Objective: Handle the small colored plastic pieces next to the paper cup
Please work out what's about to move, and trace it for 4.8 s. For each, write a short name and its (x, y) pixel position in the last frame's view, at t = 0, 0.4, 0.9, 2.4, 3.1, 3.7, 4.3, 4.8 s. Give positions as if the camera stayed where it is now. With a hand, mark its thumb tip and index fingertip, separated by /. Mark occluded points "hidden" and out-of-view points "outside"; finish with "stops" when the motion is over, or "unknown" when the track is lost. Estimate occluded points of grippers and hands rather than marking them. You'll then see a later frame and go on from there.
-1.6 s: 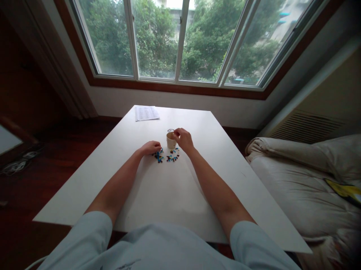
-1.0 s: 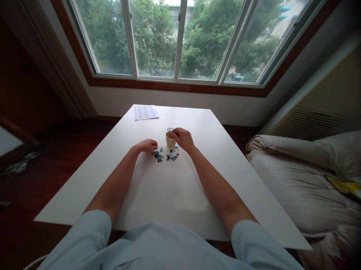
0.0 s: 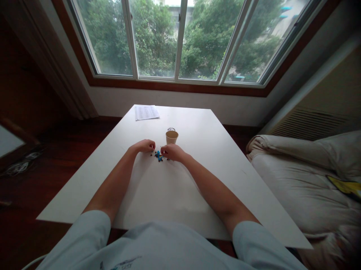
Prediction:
small pale plastic piece: hidden (154, 152) (152, 146) hidden (166, 134) hidden hidden hidden
left hand: (152, 150)/(154, 150) (153, 154)/(153, 152) (152, 147)/(153, 147) (153, 148)/(154, 149) (166, 135)/(166, 134) (168, 132)/(168, 132) (159, 144)/(163, 144) (153, 148)/(159, 148)
right hand: (164, 154)/(163, 154) (163, 155)/(163, 154) (163, 154)/(163, 154) (189, 134)/(188, 136) (183, 139)/(182, 141) stops

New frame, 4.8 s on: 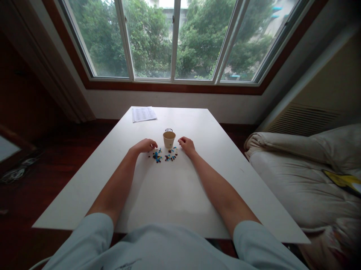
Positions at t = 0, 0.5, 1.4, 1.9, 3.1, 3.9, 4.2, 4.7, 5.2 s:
small yellow plastic piece: (156, 150) (157, 149) (159, 146) (163, 131) hidden hidden hidden hidden hidden
left hand: (151, 149)/(157, 149) (154, 151)/(159, 150) (157, 148)/(160, 148) (163, 132)/(164, 130) (166, 133)/(167, 131) (156, 143)/(157, 143) (158, 144)/(158, 144) (163, 151)/(164, 152) (166, 157)/(169, 156)
right hand: (180, 141)/(179, 142) (180, 140)/(179, 142) (179, 140)/(179, 142) (179, 141)/(179, 142) (180, 141)/(179, 142) (178, 150)/(178, 149) (177, 151)/(176, 149) (178, 149)/(175, 148) (179, 148)/(176, 147)

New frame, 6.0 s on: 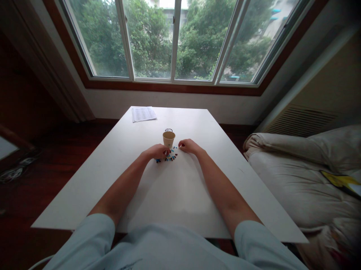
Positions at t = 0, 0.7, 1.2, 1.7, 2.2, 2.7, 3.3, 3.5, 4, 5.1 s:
small white plastic piece: (179, 147) (178, 147) (178, 136) (173, 132) hidden hidden hidden hidden hidden hidden
left hand: (165, 157)/(168, 156) (167, 157)/(169, 155) (168, 158)/(170, 157) (170, 159)/(170, 158) (169, 159)/(171, 158) (165, 157)/(169, 157) (165, 155)/(167, 155) (165, 155)/(168, 154) (165, 153)/(166, 153) (163, 134)/(166, 130)
right hand: (181, 148)/(179, 148) (180, 147)/(179, 148) (180, 136)/(179, 136) (174, 134)/(173, 134) (175, 134)/(173, 131) (182, 131)/(179, 130) (178, 145)/(178, 145) (179, 145)/(178, 146) (178, 147)/(177, 148) (176, 149)/(175, 150)

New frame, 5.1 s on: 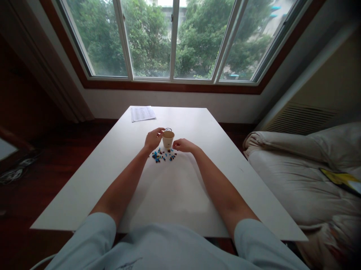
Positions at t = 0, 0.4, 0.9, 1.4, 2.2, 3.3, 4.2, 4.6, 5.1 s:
small yellow plastic piece: (161, 156) (161, 156) (161, 155) (160, 155) (165, 152) (165, 140) (176, 134) hidden hidden
small pale plastic piece: hidden hidden hidden hidden (158, 151) (158, 148) (162, 135) hidden hidden
left hand: (162, 134)/(165, 130) (159, 139)/(159, 140) (159, 150)/(162, 149) (156, 150)/(159, 150) (157, 154)/(160, 152) (157, 150)/(160, 150) (161, 137)/(163, 136) (160, 133)/(163, 132) (153, 150)/(151, 149)
right hand: (175, 148)/(174, 149) (164, 155)/(163, 154) (164, 157)/(163, 155) (163, 157)/(161, 154) (168, 154)/(167, 153) (166, 141)/(166, 142) (177, 134)/(177, 136) (177, 133)/(177, 136) (161, 152)/(159, 148)

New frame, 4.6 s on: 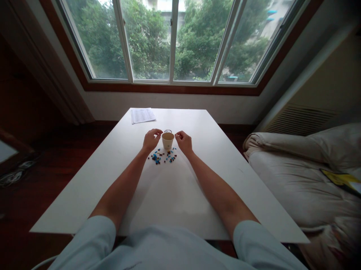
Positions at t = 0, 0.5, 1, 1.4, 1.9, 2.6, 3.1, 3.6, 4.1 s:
left hand: (160, 135)/(163, 133) (153, 152)/(152, 151) (151, 154)/(152, 153) (153, 156)/(153, 154) (154, 157)/(153, 154) (156, 152)/(156, 151) (156, 153)/(157, 152) (155, 149)/(154, 149) (160, 141)/(159, 142)
right hand: (177, 135)/(177, 137) (161, 153)/(159, 150) (161, 154)/(159, 153) (160, 154)/(160, 153) (161, 154)/(160, 153) (162, 154)/(161, 153) stops

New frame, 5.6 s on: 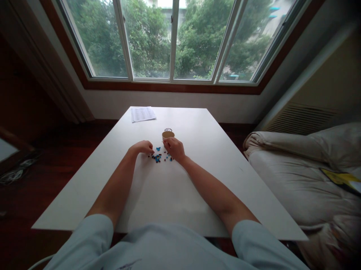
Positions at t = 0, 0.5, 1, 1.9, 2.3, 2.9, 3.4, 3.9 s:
small colored plastic piece: (164, 140) (173, 135) hidden hidden hidden hidden hidden hidden
left hand: (153, 153)/(150, 153) (152, 154)/(152, 153) (153, 151)/(153, 150) (154, 149)/(155, 149) (156, 148)/(156, 149) (164, 152)/(161, 152) (162, 152)/(161, 152) (161, 149)/(160, 150)
right hand: (165, 142)/(164, 143) (174, 135)/(174, 136) (179, 134)/(177, 136) (177, 144)/(176, 144) stops

